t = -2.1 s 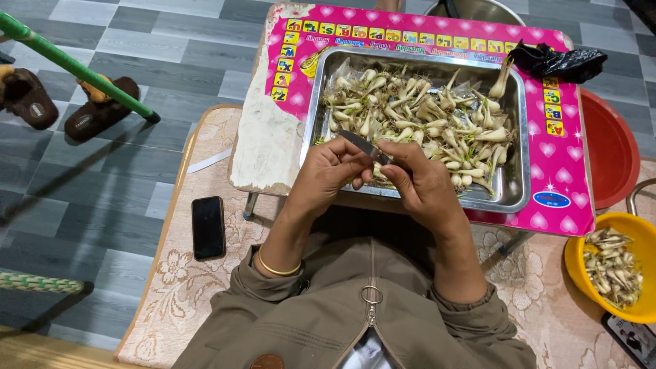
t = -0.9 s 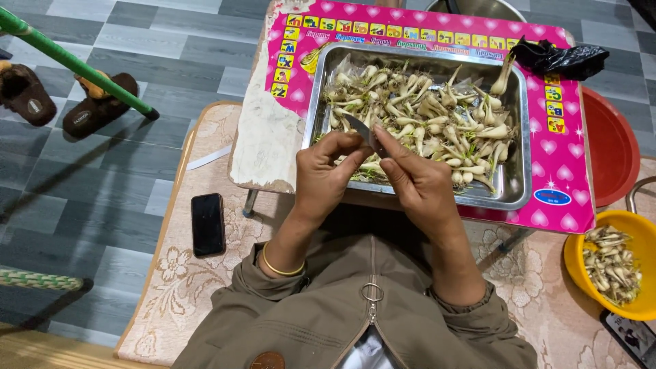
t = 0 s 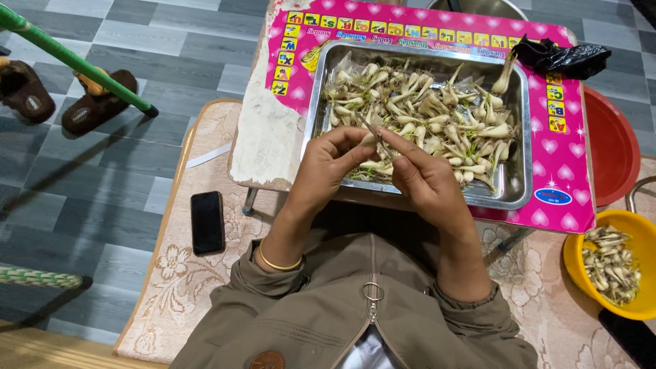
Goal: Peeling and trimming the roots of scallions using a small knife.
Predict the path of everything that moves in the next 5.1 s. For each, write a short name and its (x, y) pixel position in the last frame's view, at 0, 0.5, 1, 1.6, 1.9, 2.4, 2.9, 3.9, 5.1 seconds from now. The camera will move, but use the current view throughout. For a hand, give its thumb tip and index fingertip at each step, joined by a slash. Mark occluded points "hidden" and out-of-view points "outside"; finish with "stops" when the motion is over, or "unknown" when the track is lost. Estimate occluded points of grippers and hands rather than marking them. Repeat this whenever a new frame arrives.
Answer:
small knife with yellow handle: (388, 155) (415, 119) (388, 153) (383, 146) (416, 123) (383, 155) (402, 129) (416, 137) (425, 145)
white scallion bulb: (368, 139) (369, 135) (367, 133) (369, 136) (369, 134) (365, 140) (367, 136) (378, 137) (388, 137)
left hand: (381, 148)/(380, 135) (379, 135)/(381, 132) (366, 131)/(376, 133) (367, 138)/(377, 138) (365, 138)/(377, 132) (370, 145)/(368, 130) (373, 144)/(373, 132) stops
right hand: (394, 160)/(376, 131) (415, 129)/(410, 119) (385, 158)/(383, 111) (383, 154)/(379, 127) (422, 132)/(420, 115) (387, 164)/(385, 117) (403, 135)/(394, 122) (413, 137)/(400, 136) (396, 141)/(396, 143)

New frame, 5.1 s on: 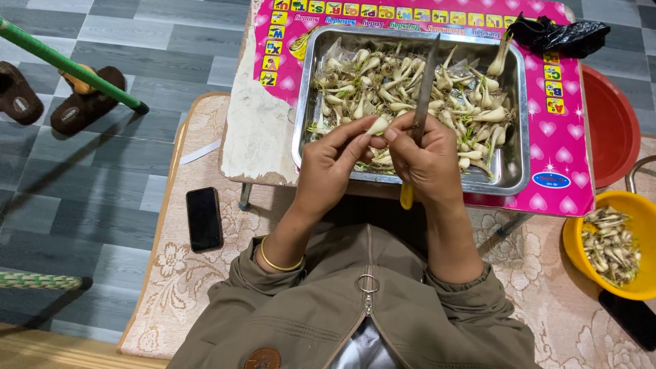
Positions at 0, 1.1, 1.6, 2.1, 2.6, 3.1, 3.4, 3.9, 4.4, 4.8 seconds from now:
small knife with yellow handle: (417, 133) (364, 141) (404, 124) (407, 123) (359, 149) (360, 152) (375, 152) (372, 154) (367, 149) (364, 153)
white scallion bulb: (378, 126) (350, 135) (353, 118) (355, 114) (353, 115) (350, 117) (349, 112) (352, 115) (348, 119) (347, 123)
left hand: (366, 137)/(375, 115) (347, 134)/(351, 128) (339, 121)/(345, 113) (343, 120)/(345, 108) (338, 122)/(338, 114) (335, 122)/(336, 117) (336, 123)/(336, 116) (351, 128)/(346, 105) (353, 134)/(341, 104) (353, 137)/(344, 106)
right hand: (388, 129)/(388, 131) (378, 162)/(358, 131) (406, 124)/(392, 126) (410, 127)/(396, 125) (358, 154)/(395, 98) (358, 160)/(379, 108) (383, 154)/(372, 108) (381, 149)/(361, 113) (376, 150)/(360, 115) (372, 154)/(358, 118)

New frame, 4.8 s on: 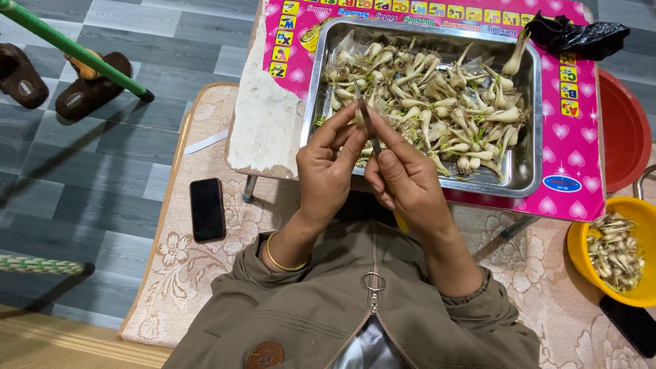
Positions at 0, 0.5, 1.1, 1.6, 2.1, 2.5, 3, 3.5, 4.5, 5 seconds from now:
small knife with yellow handle: (377, 150) (378, 147) (387, 141) (425, 120) (395, 154) (388, 151) (390, 154) (393, 149) (383, 149) (385, 143)
white scallion bulb: (361, 118) (362, 118) (362, 120) (355, 117) (371, 128) (370, 128) (372, 127) (369, 129) (362, 118) (362, 119)
left hand: (366, 133)/(359, 101) (365, 133)/(359, 104) (360, 128)/(362, 106) (351, 126)/(348, 99) (362, 135)/(368, 115) (367, 141)/(372, 128) (365, 134)/(368, 114) (370, 136)/(365, 115) (360, 130)/(357, 113) (364, 132)/(355, 117)
right hand: (385, 152)/(372, 113) (386, 153)/(373, 117) (394, 146)/(379, 113) (429, 121)/(419, 98) (398, 163)/(391, 118) (394, 163)/(384, 128) (399, 158)/(383, 116) (398, 151)/(377, 120) (390, 150)/(382, 104) (395, 147)/(379, 111)

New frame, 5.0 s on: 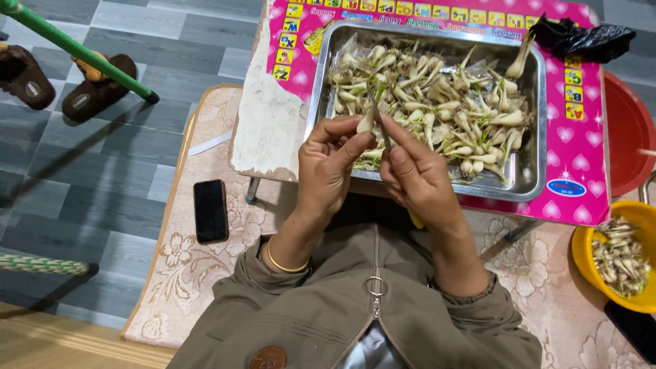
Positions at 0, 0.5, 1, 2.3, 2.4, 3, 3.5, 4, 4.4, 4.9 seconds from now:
small knife with yellow handle: (388, 147) (389, 144) (385, 147) (421, 134) (420, 135) (392, 153) (396, 155) (393, 161) (418, 158) (447, 146)
white scallion bulb: (365, 123) (366, 123) (368, 125) (361, 113) (366, 114) (372, 118) (372, 123) (370, 126) (381, 137) (384, 142)
left hand: (367, 136)/(359, 121) (365, 137)/(359, 121) (366, 137)/(361, 117) (350, 123)/(358, 106) (355, 124)/(363, 107) (363, 127)/(368, 109) (363, 133)/(367, 115) (358, 134)/(364, 117) (376, 142)/(382, 125) (373, 139)/(392, 128)
right hand: (398, 151)/(382, 115) (396, 145)/(379, 113) (389, 155)/(379, 116) (418, 134)/(422, 85) (418, 136)/(406, 98) (399, 146)/(384, 99) (406, 152)/(385, 113) (408, 154)/(387, 119) (426, 159)/(406, 117) (458, 146)/(429, 107)

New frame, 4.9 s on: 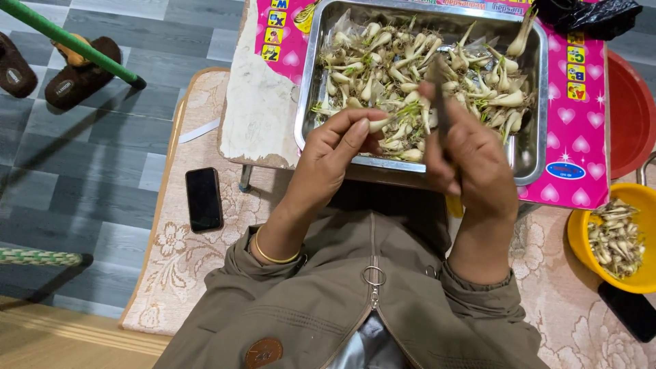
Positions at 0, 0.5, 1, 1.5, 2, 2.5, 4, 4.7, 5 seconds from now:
small knife with yellow handle: (444, 128) (410, 137) (390, 142) (390, 141) (414, 121) (393, 144) (398, 137) (432, 105) (431, 112)
white scallion bulb: (377, 125) (384, 116) (370, 117) (373, 118) (371, 105) (366, 109) (378, 118) (383, 120) (383, 123)
left hand: (366, 122)/(385, 110) (384, 118)/(385, 107) (368, 115)/(371, 115) (373, 117)/(372, 122) (372, 110)/(371, 97) (364, 111)/(360, 105) (375, 124)/(375, 106) (388, 127)/(391, 111) (383, 131)/(381, 94)
right hand: (455, 128)/(425, 87) (418, 145)/(401, 106) (390, 150)/(386, 110) (389, 147)/(390, 106) (419, 119)/(415, 93) (395, 149)/(396, 98) (403, 146)/(403, 97) (433, 111)/(429, 83) (424, 116)/(450, 66)

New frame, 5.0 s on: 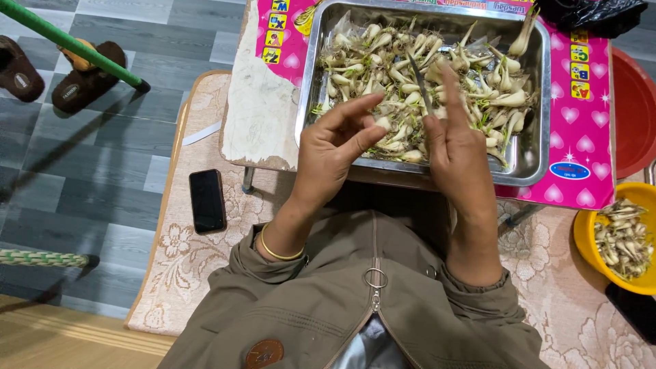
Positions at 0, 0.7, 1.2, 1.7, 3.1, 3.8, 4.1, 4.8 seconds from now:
small knife with yellow handle: (430, 113) (391, 147) (395, 139) (429, 107) (386, 147) (399, 125) (449, 93) (397, 144)
white scallion bulb: (382, 124) (369, 124) (377, 121) (380, 123) (373, 121) (387, 109) (393, 116) (381, 110)
left hand: (383, 132)/(380, 95) (373, 125)/(367, 112) (377, 124)/(371, 114) (376, 122)/(373, 101) (373, 129)/(371, 108) (386, 117)/(380, 101) (390, 119)/(393, 107) (372, 111)/(377, 101)
right hand: (424, 116)/(449, 66) (385, 154)/(376, 107) (389, 149)/(383, 111) (429, 117)/(423, 115) (389, 164)/(380, 126) (399, 131)/(401, 97) (446, 102)/(447, 74) (396, 155)/(391, 106)

